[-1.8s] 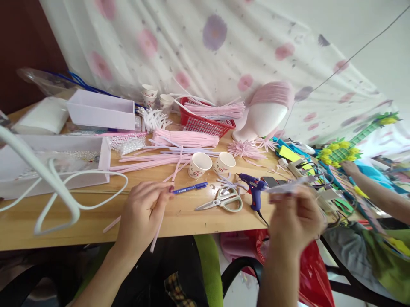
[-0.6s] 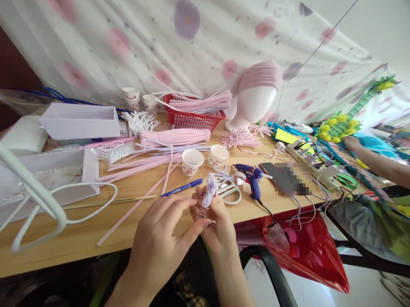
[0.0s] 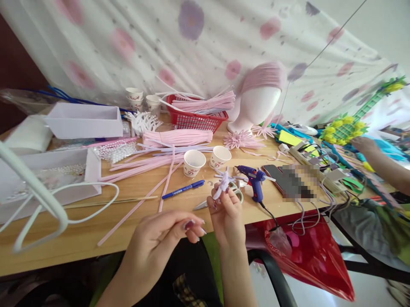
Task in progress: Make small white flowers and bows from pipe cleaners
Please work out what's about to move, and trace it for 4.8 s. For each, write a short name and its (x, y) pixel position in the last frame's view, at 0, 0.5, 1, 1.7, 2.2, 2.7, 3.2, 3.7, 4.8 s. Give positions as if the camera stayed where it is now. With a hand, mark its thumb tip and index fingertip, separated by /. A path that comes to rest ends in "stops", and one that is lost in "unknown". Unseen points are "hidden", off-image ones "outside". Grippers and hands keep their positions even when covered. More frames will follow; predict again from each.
small lavender-white pipe cleaner bow: (222, 184) (235, 187) (216, 203) (190, 198) (186, 208) (186, 209) (185, 209) (184, 210) (183, 216)
right hand: (220, 188)/(219, 191) (234, 196)/(229, 196) (217, 204)/(214, 206) (193, 201)/(193, 211) (185, 213)/(192, 217) (183, 215)/(190, 217) (182, 213)/(189, 216) (183, 214)/(189, 217) (182, 219)/(189, 221)

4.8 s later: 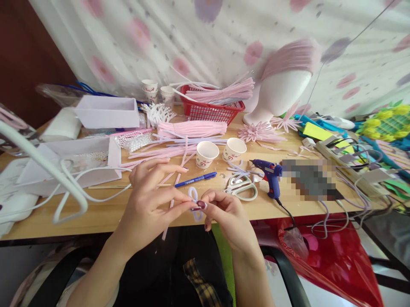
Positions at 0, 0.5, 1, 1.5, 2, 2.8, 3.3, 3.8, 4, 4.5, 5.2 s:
small lavender-white pipe cleaner bow: (195, 204) (204, 190) (203, 185) (200, 187) (198, 184) (196, 176) (195, 173) (192, 173) (191, 175) (191, 176) (185, 189)
left hand: (191, 193)/(187, 203) (158, 193)/(148, 204) (183, 179)/(188, 182) (193, 186)/(194, 189) (172, 180)/(165, 181) (150, 159)/(151, 186) (161, 160)/(156, 159) (168, 162)/(176, 158) (169, 162)/(171, 171) (179, 174)/(182, 174) (173, 189)/(176, 193)
right hand: (194, 206)/(201, 209) (206, 188)/(207, 195) (208, 186)/(205, 190) (208, 188)/(203, 192) (218, 183)/(203, 189) (227, 181)/(202, 181) (225, 178)/(201, 178) (226, 177)/(197, 178) (226, 176)/(196, 180) (228, 177)/(196, 183) (219, 192)/(189, 194)

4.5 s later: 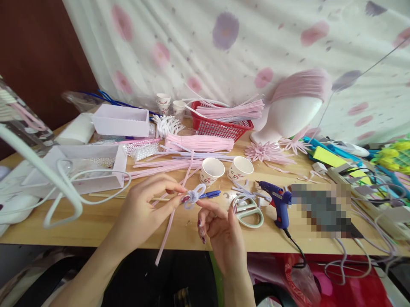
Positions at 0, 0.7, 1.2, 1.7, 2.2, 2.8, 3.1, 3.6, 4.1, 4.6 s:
small lavender-white pipe cleaner bow: (194, 196) (186, 210) (180, 212) (182, 208) (180, 209) (180, 213) (177, 204) (173, 201) (175, 202) (198, 224)
left hand: (182, 193)/(184, 193) (173, 208)/(177, 214) (169, 213)/(171, 218) (169, 209)/(168, 195) (175, 215)/(174, 205) (175, 222)/(175, 214) (176, 217)/(168, 204) (170, 200)/(153, 196) (172, 198)/(153, 195) (196, 222)/(179, 205)
right hand: (233, 202)/(198, 204) (222, 219)/(190, 217) (214, 235)/(187, 220) (189, 237)/(181, 215) (190, 238)/(180, 213) (184, 241)/(179, 215) (186, 232)/(175, 206) (187, 231)/(171, 205) (204, 222)/(201, 208) (204, 216)/(200, 231)

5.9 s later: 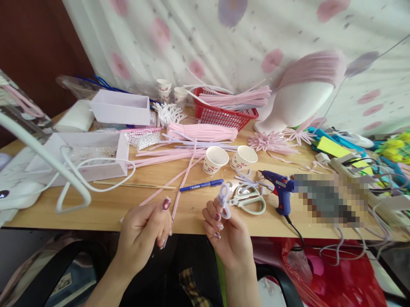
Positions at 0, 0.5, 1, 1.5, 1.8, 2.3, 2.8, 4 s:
small lavender-white pipe cleaner bow: (224, 200) (190, 209) (183, 204) (156, 179) (165, 181) (163, 176) (169, 181) (160, 166)
left hand: (168, 200)/(164, 238) (187, 201)/(179, 195) (177, 195)/(169, 191) (151, 176)/(151, 173) (159, 177)/(160, 176) (153, 176)/(158, 172) (162, 182)/(164, 175) (206, 206)/(203, 211)
right hand: (220, 204)/(219, 216) (196, 203)/(195, 217) (209, 197)/(202, 202) (231, 197)/(227, 219) (221, 200)/(215, 211) (217, 191)/(208, 186) (180, 168)/(182, 185) (210, 203)/(207, 231)

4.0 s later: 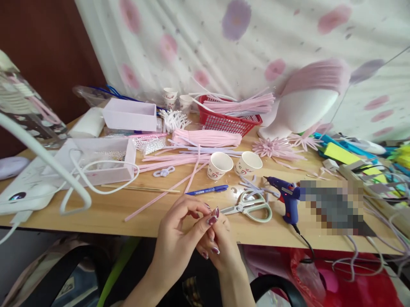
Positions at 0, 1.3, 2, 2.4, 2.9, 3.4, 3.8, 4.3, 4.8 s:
left hand: (212, 211)/(208, 216) (199, 213)/(205, 215) (201, 230)/(213, 212) (200, 230)/(210, 211) (220, 246)/(216, 203) (197, 214)/(201, 207) (212, 212)/(214, 211) (206, 205)/(203, 212) (207, 223)/(203, 224)
right hand: (215, 209)/(212, 238) (210, 215)/(203, 208) (227, 207)/(220, 198) (217, 211)/(208, 206) (219, 207)/(209, 206) (223, 202)/(215, 200) (211, 210)/(212, 201) (218, 205)/(210, 204) (207, 232)/(211, 235)

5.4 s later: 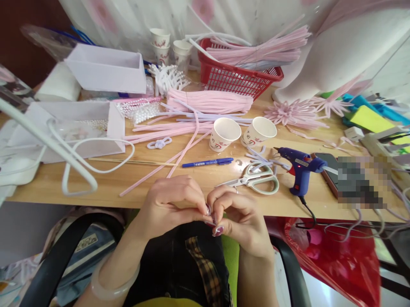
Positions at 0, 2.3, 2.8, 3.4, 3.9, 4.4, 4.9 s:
small lavender-white pipe cleaner bow: (160, 143) (160, 143) (160, 143) (166, 145) (200, 184) (196, 190) (193, 189)
left hand: (216, 219)/(213, 219) (113, 204)/(125, 196) (148, 151)/(153, 148) (157, 144)/(162, 145) (184, 190)/(192, 192) (186, 177)/(191, 199) (182, 178)/(182, 203)
right hand: (212, 226)/(214, 229) (241, 182)/(225, 180) (216, 172)/(213, 171) (222, 173)/(219, 174) (214, 176)/(209, 202) (210, 182)/(204, 207) (199, 192)/(196, 204)

